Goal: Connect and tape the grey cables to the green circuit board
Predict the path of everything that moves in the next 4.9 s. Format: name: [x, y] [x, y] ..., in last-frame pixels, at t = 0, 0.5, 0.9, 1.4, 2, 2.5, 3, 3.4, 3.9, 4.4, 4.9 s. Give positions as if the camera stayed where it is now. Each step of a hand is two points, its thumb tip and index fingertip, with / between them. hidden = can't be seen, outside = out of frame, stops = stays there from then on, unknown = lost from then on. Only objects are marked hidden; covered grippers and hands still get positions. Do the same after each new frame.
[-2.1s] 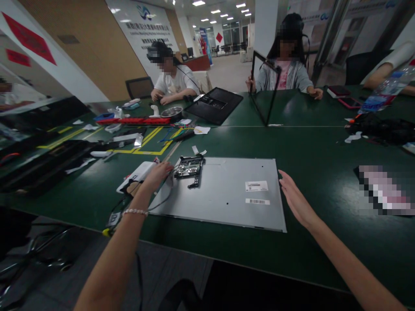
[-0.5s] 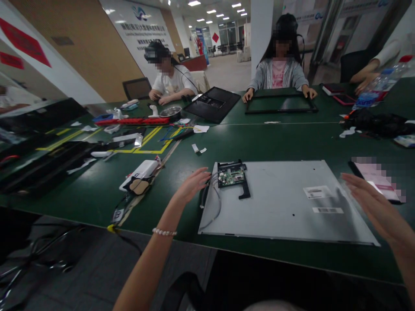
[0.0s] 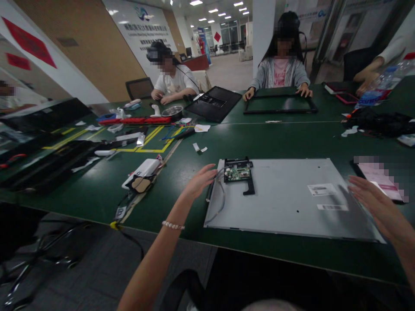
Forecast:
green circuit board in black bracket with grey cables: [237, 172] [244, 168] [245, 168] [267, 177] [283, 186] [280, 187] [280, 187] [280, 187] [277, 186] stops
left hand: [167, 172]/[166, 167] [180, 175]/[177, 162] [187, 180]/[190, 155] [208, 189]/[207, 162] [225, 199]/[222, 168] [180, 168]/[178, 162] [173, 173]/[169, 166] [200, 194]/[194, 168] [212, 201]/[215, 168] [160, 158]/[157, 150] [149, 153]/[150, 154]

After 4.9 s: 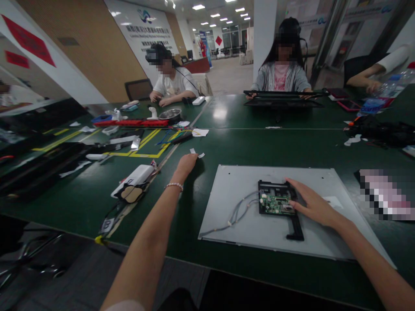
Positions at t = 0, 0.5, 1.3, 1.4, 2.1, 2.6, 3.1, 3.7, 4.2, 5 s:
long white tape strip: [193, 152] [192, 153] hidden hidden [243, 189] [242, 192] [242, 192] [242, 192] [242, 192] [245, 191]
short white tape piece: [201, 155] [201, 155] [244, 182] [251, 188] [297, 178] [287, 183] stops
left hand: [146, 160]/[147, 161] [151, 159]/[150, 162] [187, 193]/[190, 194] [194, 198]/[197, 199] [191, 201]/[193, 201] [212, 206]/[211, 195] [220, 209]/[216, 195] [219, 208]/[216, 195] [219, 209]/[216, 194] [186, 200]/[191, 200]
right hand: [236, 202]/[232, 180] [236, 202]/[232, 180] [234, 197]/[227, 185] [226, 202]/[218, 190] [236, 181]/[229, 178] [230, 184]/[221, 180] [230, 184]/[224, 182] [228, 184]/[222, 183] [228, 185]/[222, 184] [233, 184]/[226, 182]

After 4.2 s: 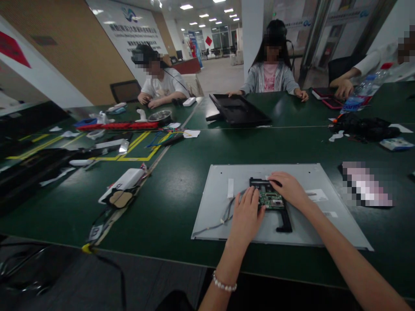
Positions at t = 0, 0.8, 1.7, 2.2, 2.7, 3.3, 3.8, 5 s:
long white tape strip: [230, 187] [233, 187] [235, 200] [237, 199] [237, 200] [236, 196] [236, 198] [240, 207]
left hand: [209, 206]/[206, 191] [178, 199]/[183, 198] [185, 211]/[187, 203] [182, 211]/[186, 201] [182, 208]/[185, 198] [184, 208]/[187, 197] stops
right hand: [218, 182]/[212, 181] [223, 181]/[216, 180] [200, 216]/[190, 210] [192, 217]/[189, 217] [193, 215]/[190, 216] [193, 215]/[190, 217] [195, 216]/[189, 217] [205, 219]/[195, 213]

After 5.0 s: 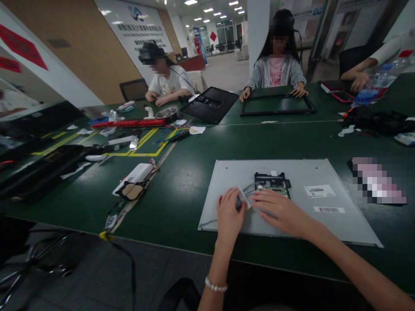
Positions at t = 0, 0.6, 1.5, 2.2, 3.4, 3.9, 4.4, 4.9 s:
grey metal display panel: [279, 196] [279, 196] [263, 197] [228, 191] [208, 180] stops
green circuit board in black bracket with grey cables: [272, 189] [272, 189] [272, 189] [227, 185] [204, 175] [195, 170] [188, 165] [186, 163]
long white tape strip: [244, 199] [236, 201] [236, 201] [236, 201] [236, 201] [236, 201] [236, 201] hidden
left hand: [189, 202]/[190, 193] [188, 200]/[185, 188] [184, 203]/[182, 190] [184, 207]/[186, 195] [164, 187]/[164, 176] [156, 178]/[155, 170] [149, 172]/[148, 165] [145, 163]/[144, 157]
right hand: [209, 211]/[199, 206] [295, 210]/[288, 197] [260, 230]/[253, 207] [218, 214]/[213, 196] [185, 215]/[180, 197] [185, 214]/[180, 197] unknown

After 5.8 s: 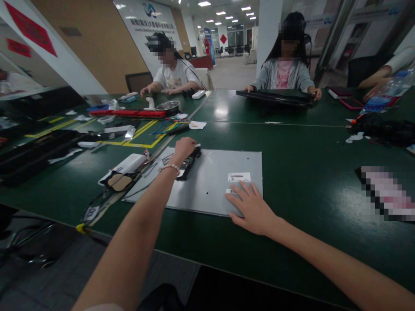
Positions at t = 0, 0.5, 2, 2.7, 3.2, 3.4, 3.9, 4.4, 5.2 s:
grey metal display panel: [202, 181] [202, 181] [202, 181] [208, 183] [212, 187] [214, 189] [218, 189] [221, 192] [257, 206]
green circuit board in black bracket with grey cables: [184, 161] [184, 161] [184, 161] [187, 162] [189, 165] [191, 165] [194, 166] [197, 168] [224, 176]
long white tape strip: hidden hidden [171, 145] [187, 151] stops
left hand: [143, 147]/[146, 147] [119, 160]/[115, 155] [127, 144]/[125, 141] [109, 164]/[108, 165] unknown
right hand: [178, 214]/[175, 196] [178, 214]/[174, 196] [178, 213]/[174, 195] [198, 181]/[201, 167] [225, 175]/[221, 168] [230, 177]/[223, 170] [236, 180]/[226, 172] [246, 184]/[231, 176] [316, 204]/[287, 191]

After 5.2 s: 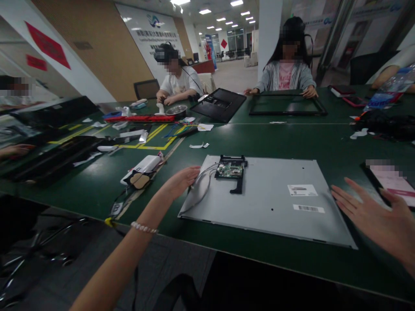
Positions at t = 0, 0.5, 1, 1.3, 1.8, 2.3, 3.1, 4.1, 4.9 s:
grey metal display panel: [263, 195] [287, 202] [295, 202] stops
green circuit board in black bracket with grey cables: [230, 169] [248, 172] [254, 172] [255, 172] [254, 172] [273, 182] [282, 187] stops
long white tape strip: [196, 146] [196, 146] [196, 146] [196, 146] [196, 146] [196, 146] [196, 146] [205, 144] [227, 156]
short white tape piece: [206, 145] [206, 145] [206, 145] [206, 145] [206, 145] [206, 145] [206, 145] [212, 143] [240, 160]
left hand: [149, 172]/[151, 169] [163, 179]/[166, 175] [171, 182]/[173, 174] [183, 180]/[179, 156] [193, 185]/[195, 156] [209, 194]/[213, 162] [171, 154]/[170, 144] [159, 148]/[159, 150] [183, 169]/[185, 169]

